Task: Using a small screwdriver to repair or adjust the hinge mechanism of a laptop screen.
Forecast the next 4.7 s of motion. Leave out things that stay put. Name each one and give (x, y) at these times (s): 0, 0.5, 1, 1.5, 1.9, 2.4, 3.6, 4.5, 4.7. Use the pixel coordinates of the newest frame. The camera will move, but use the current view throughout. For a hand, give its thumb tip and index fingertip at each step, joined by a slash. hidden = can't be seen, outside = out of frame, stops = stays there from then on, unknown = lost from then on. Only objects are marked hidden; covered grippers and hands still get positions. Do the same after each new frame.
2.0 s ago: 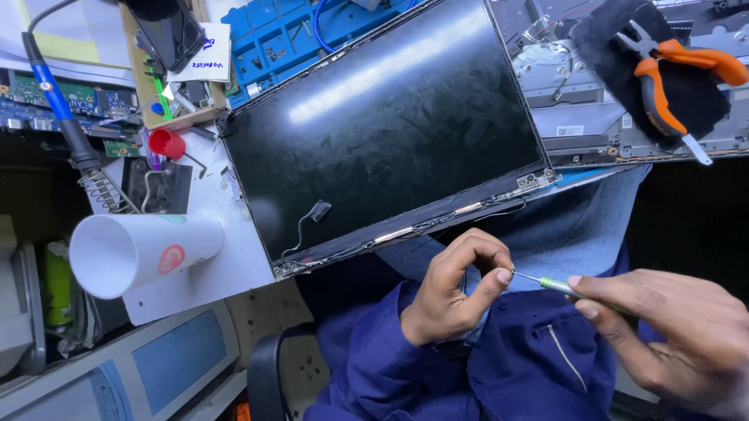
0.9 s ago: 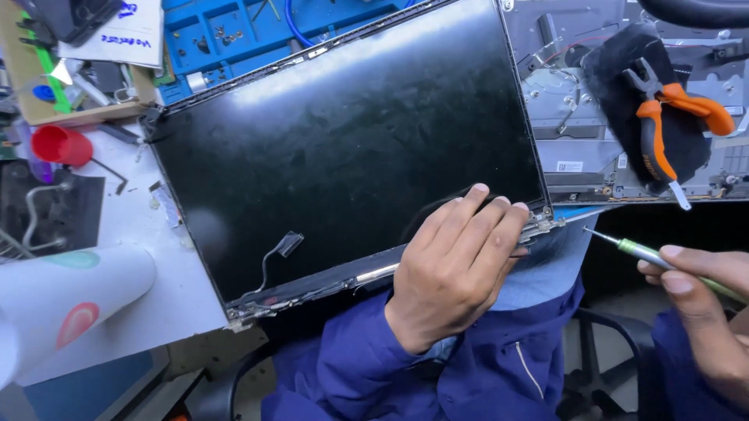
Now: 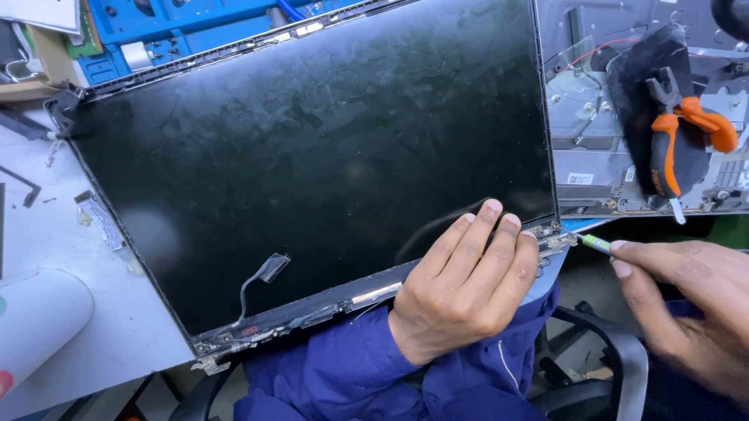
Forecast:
small green screwdriver: (602, 246) (598, 243) (594, 240) (600, 247) (602, 240) (587, 239) (579, 239) (609, 245) (607, 241)
left hand: (527, 236)/(528, 242) (528, 240)/(528, 244) (528, 240)/(525, 245) (526, 243)/(523, 242) (511, 242)/(517, 241) stops
right hand: (620, 266)/(616, 245) (620, 261)/(611, 245) (617, 259)/(604, 244) (605, 264)/(595, 233) (606, 255)/(621, 237) (657, 253)/(598, 245) (606, 263)/(587, 238) (607, 266)/(620, 227) (620, 252)/(661, 269)

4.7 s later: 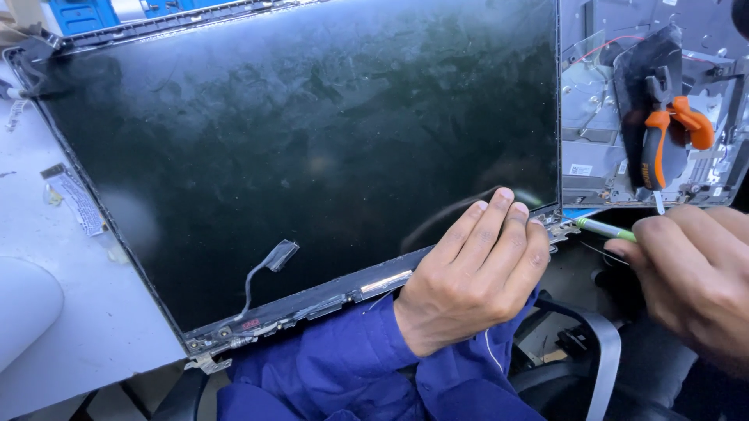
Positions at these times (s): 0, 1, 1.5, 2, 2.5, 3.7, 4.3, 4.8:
small green screwdriver: (606, 229) (601, 228) (607, 228) (632, 214) outside (707, 233) (645, 275) (627, 273)
left hand: (536, 229)/(537, 229) (541, 229)/(539, 229) (547, 237)/(543, 234) (553, 284)/(551, 259) (541, 280)/(538, 263) (586, 361)/(584, 283) (599, 292)/(591, 275) (592, 273)/(589, 268)
right hand: (620, 240)/(656, 255) (611, 239)/(623, 228) (621, 229)/(640, 259) (654, 236)/(649, 193) outside (743, 272)/(693, 201) (673, 296)/(633, 255) (652, 294)/(615, 257)

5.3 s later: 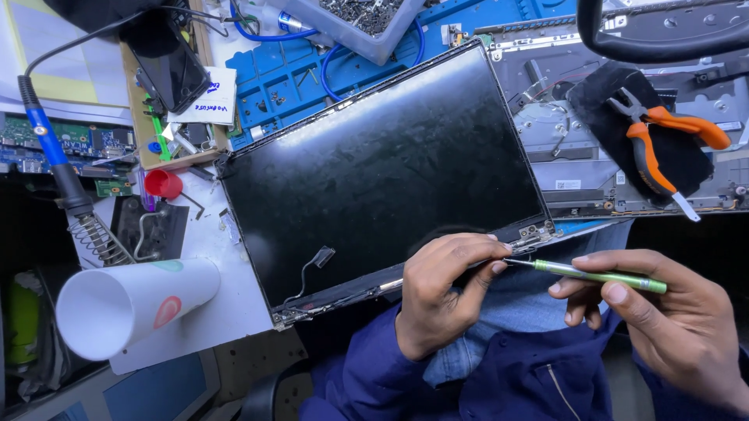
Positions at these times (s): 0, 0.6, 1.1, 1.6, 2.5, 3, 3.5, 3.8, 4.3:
small green screwdriver: (588, 274) (556, 275) (583, 291) (595, 292) (573, 245) (565, 244) (552, 235) (549, 236) (542, 237)
left hand: (502, 259)/(505, 253) (502, 258)/(507, 254) (496, 262)/(507, 257) (502, 261)/(510, 248) (490, 226)/(493, 235) (488, 222)/(489, 230) (485, 220)/(488, 234) (485, 223)/(487, 235) (483, 228)/(486, 235)
right hand: (610, 290)/(580, 263) (579, 300)/(574, 273) (571, 303)/(576, 274) (590, 304)/(594, 279) (595, 248)/(589, 245) (581, 250)/(577, 246) (570, 249)/(564, 237) (564, 248)/(559, 239) (536, 244)/(540, 220)

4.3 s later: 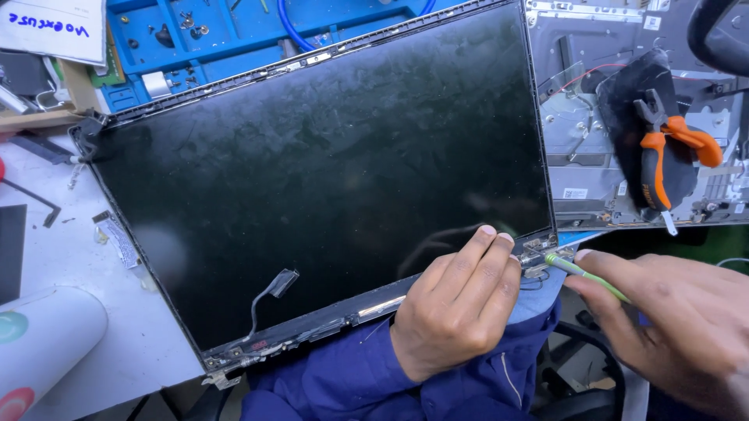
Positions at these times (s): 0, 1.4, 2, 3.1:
small green screwdriver: (583, 274) (567, 269) (573, 266) (566, 266)
left hand: (515, 260)/(514, 266) (512, 266)/(511, 273) (511, 262)/(514, 267) (565, 333)/(531, 288)
right hand: (571, 280)/(582, 253) (620, 281)/(592, 267) (571, 282)/(593, 253) (579, 277)/(606, 287)

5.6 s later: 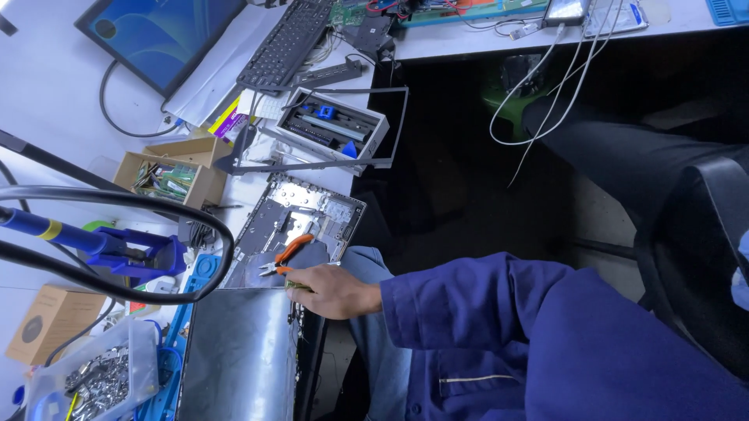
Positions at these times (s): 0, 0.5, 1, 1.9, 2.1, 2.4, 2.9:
small green screwdriver: (297, 285) (281, 349) outside (314, 396) (315, 394) stops
right hand: (290, 288)/(292, 296) (274, 363)/(258, 365) outside (315, 411)/(313, 415) (317, 408)/(312, 413) stops

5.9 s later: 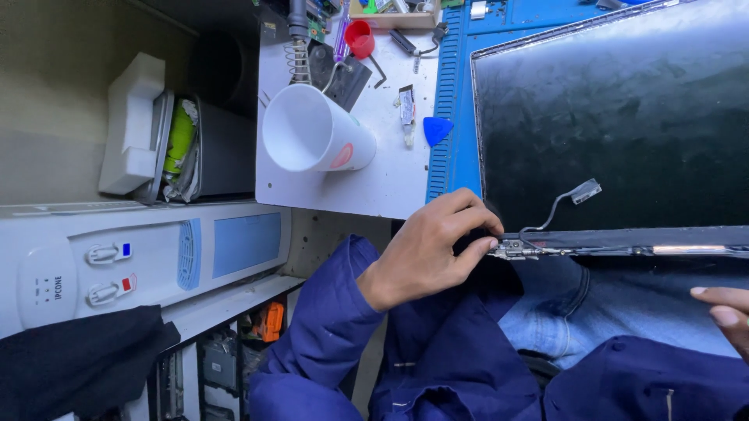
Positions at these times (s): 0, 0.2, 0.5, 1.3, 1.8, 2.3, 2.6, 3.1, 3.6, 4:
small green screwdriver: hidden outside (744, 324) (706, 309) (483, 244) (480, 241) (479, 242) (481, 241) (490, 248) (496, 248)
left hand: (492, 239)/(499, 232) (490, 236)/(501, 231) (603, 281)/(636, 239) (512, 298)/(475, 232) (466, 233)/(473, 231) (464, 238)/(477, 242) stops

